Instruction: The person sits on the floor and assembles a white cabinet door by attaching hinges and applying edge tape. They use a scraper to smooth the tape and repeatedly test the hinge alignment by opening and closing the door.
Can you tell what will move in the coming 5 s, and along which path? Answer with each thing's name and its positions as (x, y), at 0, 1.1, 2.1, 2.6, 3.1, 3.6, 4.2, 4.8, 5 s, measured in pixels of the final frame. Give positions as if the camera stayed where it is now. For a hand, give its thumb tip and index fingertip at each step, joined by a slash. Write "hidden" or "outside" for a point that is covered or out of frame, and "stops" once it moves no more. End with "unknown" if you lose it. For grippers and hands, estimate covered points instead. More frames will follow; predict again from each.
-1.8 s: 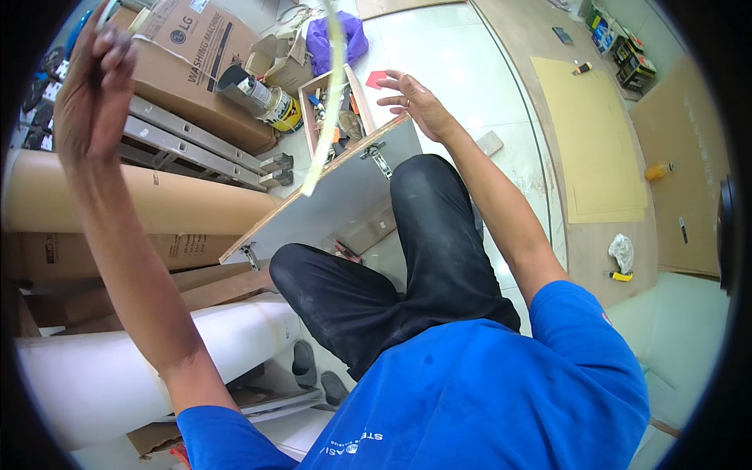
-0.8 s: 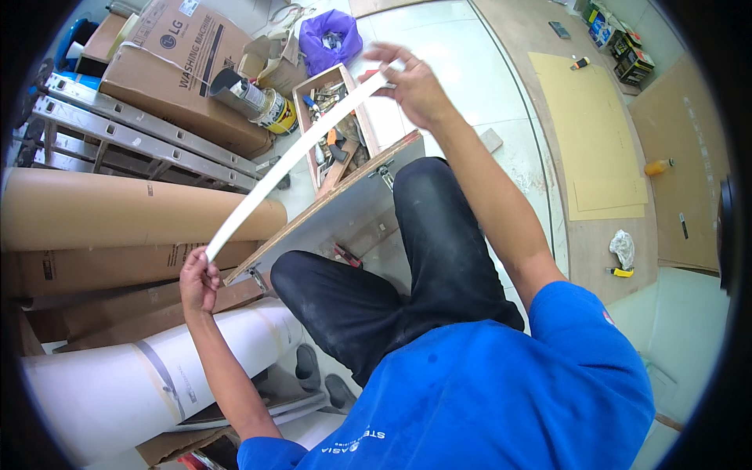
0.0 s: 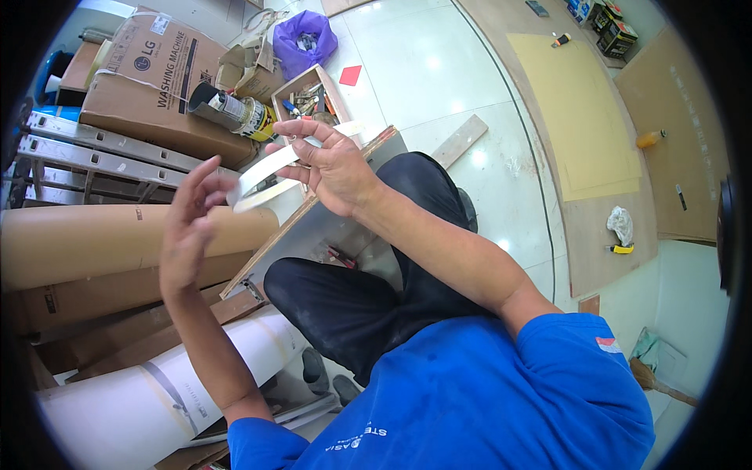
white edge tape strip: (244, 188) (313, 186) (317, 182) (320, 185) (323, 185) (327, 184) (328, 187) (322, 189) (321, 191)
left hand: (215, 206)/(224, 170) (321, 193)/(312, 175) (320, 191)/(314, 173) (321, 196)/(318, 178) (326, 194)/(322, 179) (326, 195)/(322, 180) (323, 198)/(321, 181) (333, 195)/(325, 182) (334, 193)/(327, 179)
right hand: (294, 141)/(282, 128) (397, 130)/(394, 131) (407, 129)/(403, 120) (400, 131)/(402, 118) (408, 132)/(403, 116) (387, 134)/(392, 115) (399, 125)/(393, 108) (379, 129)/(376, 125) (382, 122)/(379, 121)

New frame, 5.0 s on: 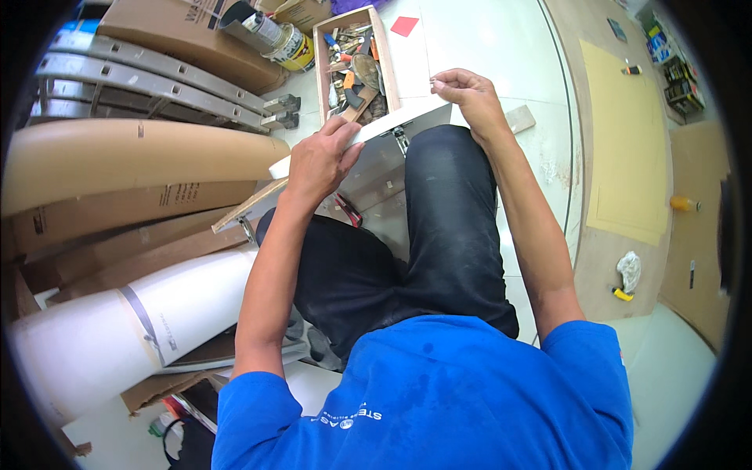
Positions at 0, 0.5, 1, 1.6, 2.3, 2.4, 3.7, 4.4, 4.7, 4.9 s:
white cabinet door with hinges: (358, 174) (358, 174) (358, 174) (322, 176) (320, 185) (321, 184) (315, 185) (318, 185) (307, 195) (303, 200)
white edge tape strip: (347, 139) (351, 136) (353, 132) (307, 148) (293, 164) (293, 163) (292, 158) (288, 161) (281, 173) (271, 181)
left hand: (360, 144)/(356, 128) (363, 145)/(358, 128) (359, 142)/(355, 125) (300, 164)/(302, 129) (274, 186)/(267, 171) (274, 186)/(268, 171) (274, 181)/(268, 166) (278, 179)/(273, 166) (245, 203)/(240, 189) (222, 212)/(220, 208)
right hand: (434, 83)/(431, 80) (457, 108)/(453, 94) (471, 92)/(472, 74) (399, 116)/(391, 109) (363, 135)/(354, 125) (363, 136)/(354, 125) (349, 155)/(322, 142) (289, 168)/(285, 155) (292, 174)/(283, 161) (278, 191)/(260, 181)

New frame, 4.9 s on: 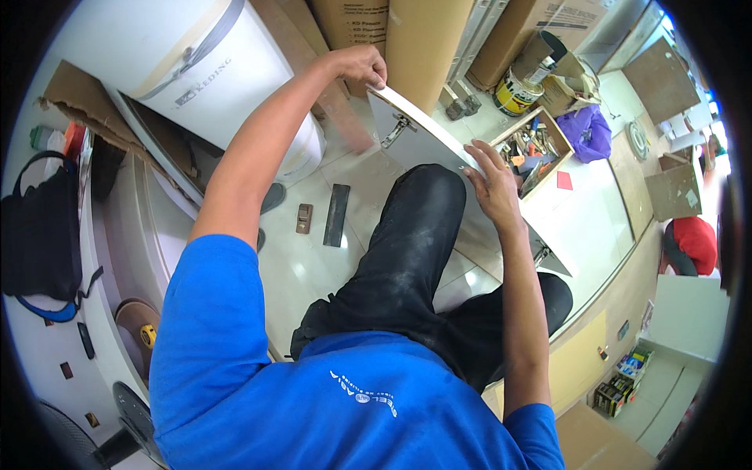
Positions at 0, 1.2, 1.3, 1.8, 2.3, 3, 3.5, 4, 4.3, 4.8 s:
white cabinet door with hinges: (463, 194) (451, 181) (452, 176) (440, 171) (430, 164) (438, 157) (419, 150) (433, 162) (471, 201) (475, 190)
white edge tape strip: (461, 150) (446, 129) (447, 125) (402, 95) (393, 91) (396, 90) (389, 96) (433, 112) (489, 171) (496, 160)
left hand: (383, 91)/(384, 86) (372, 83)/(378, 79) (376, 86)/(381, 80) (380, 88)/(383, 84) (374, 78)/(384, 81) (374, 88)/(383, 84) (383, 105)/(382, 89) (377, 94)/(385, 90) (372, 75)/(370, 75) (366, 54)/(361, 61)
right hand: (465, 167)/(468, 145) (447, 142)/(448, 132) (431, 129)/(436, 116) (401, 106)/(396, 90) (408, 107)/(397, 92) (399, 85)/(402, 80) (388, 93)/(393, 89) (390, 100)/(394, 101) (469, 115)/(480, 93) (564, 238)/(570, 246)

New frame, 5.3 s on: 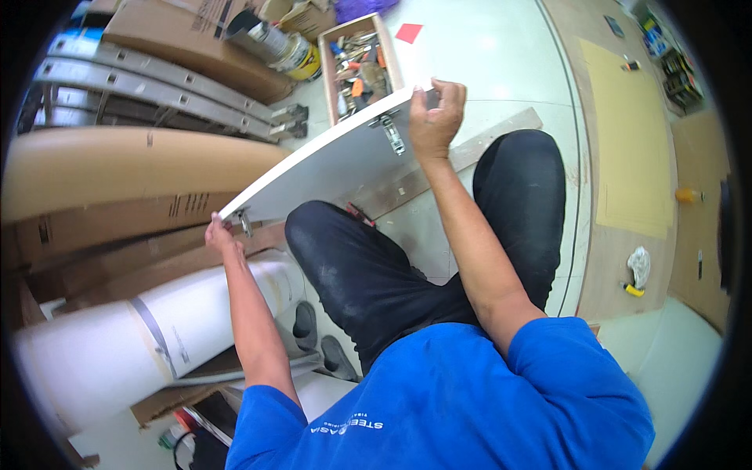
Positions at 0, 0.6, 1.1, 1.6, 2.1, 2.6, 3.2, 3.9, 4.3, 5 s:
white cabinet door with hinges: (335, 170) (325, 181) (328, 180) (334, 186) (319, 185) (323, 151) (315, 153) (309, 169) stops
white edge tape strip: (311, 147) (309, 153) (311, 154) (317, 160) (303, 162) (327, 98) (336, 93) (330, 117) (323, 113) (323, 115)
left hand: (215, 212)/(217, 219) (223, 214)/(225, 220) (258, 155)/(262, 150) (248, 170)/(227, 162) (212, 231)/(236, 208) (172, 212)/(166, 188) (155, 222)/(138, 219) (142, 232)/(145, 233) (138, 220)/(134, 219) (152, 218)/(119, 212)
right hand: (420, 93)/(432, 86) (441, 67)/(434, 69) (442, 68)/(437, 66) (447, 73)/(443, 76) (449, 60)/(441, 67) (531, 71)/(507, 72) (511, 80)/(489, 84) (498, 99)/(478, 102) (494, 102)/(476, 105) (493, 109)/(475, 111)

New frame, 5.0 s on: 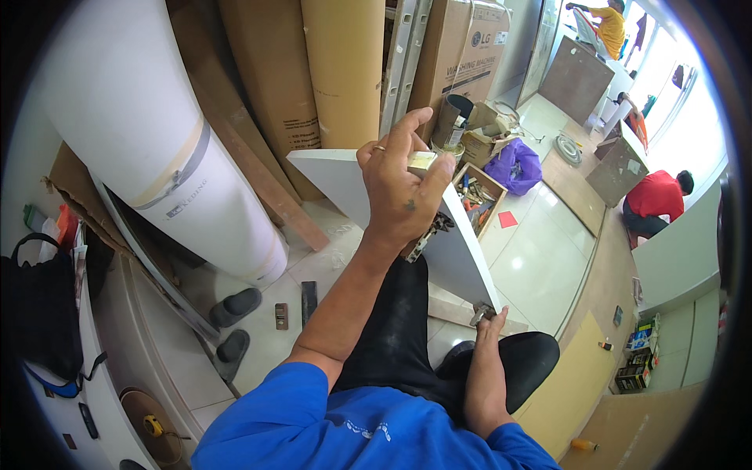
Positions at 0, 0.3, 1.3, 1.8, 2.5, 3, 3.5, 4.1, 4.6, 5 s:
white cabinet door with hinges: (417, 233) (415, 234) (490, 254) (555, 269) (526, 282) (521, 290) (524, 289) (521, 290) (516, 296) (509, 280)
white edge tape strip: (463, 221) (458, 225) (462, 178) (535, 207) (476, 236) (471, 248) (468, 255) (463, 259) (459, 266) hidden
left hand: (449, 165)/(429, 120) (423, 172)/(417, 123) (330, 175)/(356, 183) (392, 161)/(397, 173) (466, 214)/(475, 219) (458, 221)/(461, 221) (508, 157)/(523, 194) (489, 155)/(498, 178) (497, 173)/(505, 203) (497, 179)/(512, 203)
right hand: (510, 306)/(497, 298) (516, 308)/(503, 295) (572, 220)/(621, 201) (555, 201)/(593, 178) (531, 202)/(541, 156) (489, 233)/(505, 195) (477, 247)/(498, 222) (480, 245)/(496, 215) (480, 230)/(490, 230) (484, 231)/(489, 243)

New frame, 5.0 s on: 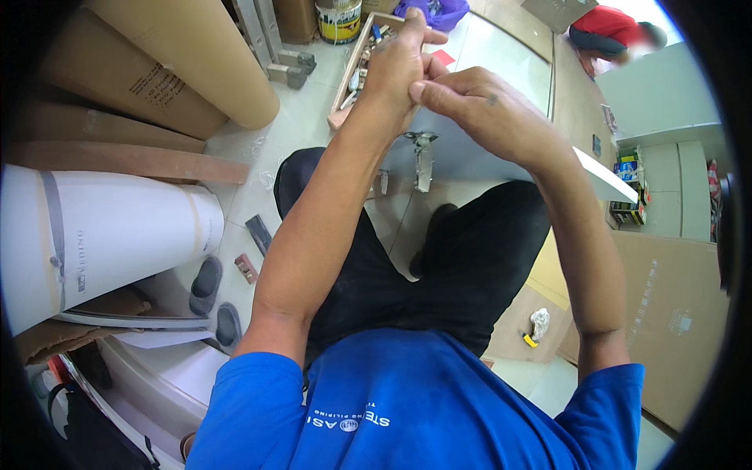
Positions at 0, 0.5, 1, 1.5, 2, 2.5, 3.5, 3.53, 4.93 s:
white cabinet door with hinges: (476, 150) (477, 148) (483, 154) (476, 158) (475, 157) (477, 159) (484, 159) (485, 157) (546, 144)
white edge tape strip: hidden hidden hidden hidden (406, 123) (402, 127) (408, 122) (411, 117) (536, 74)
left hand: (409, 11)/(444, 39) (408, 11)/(435, 32) (414, 13)/(440, 38) (395, 9)/(443, 47) (370, 49)/(414, 63) (401, 23)/(431, 24) (377, 74)/(397, 86) (381, 73)/(394, 85) (370, 87)/(364, 90)
right hand: (412, 92)/(428, 104) (422, 68)/(431, 83) (431, 102)/(430, 65) (427, 106)/(417, 67) (403, 91)/(415, 52) (411, 85)/(426, 55) (421, 90)/(430, 60) (419, 99)/(428, 55) (669, 109)/(662, 92)

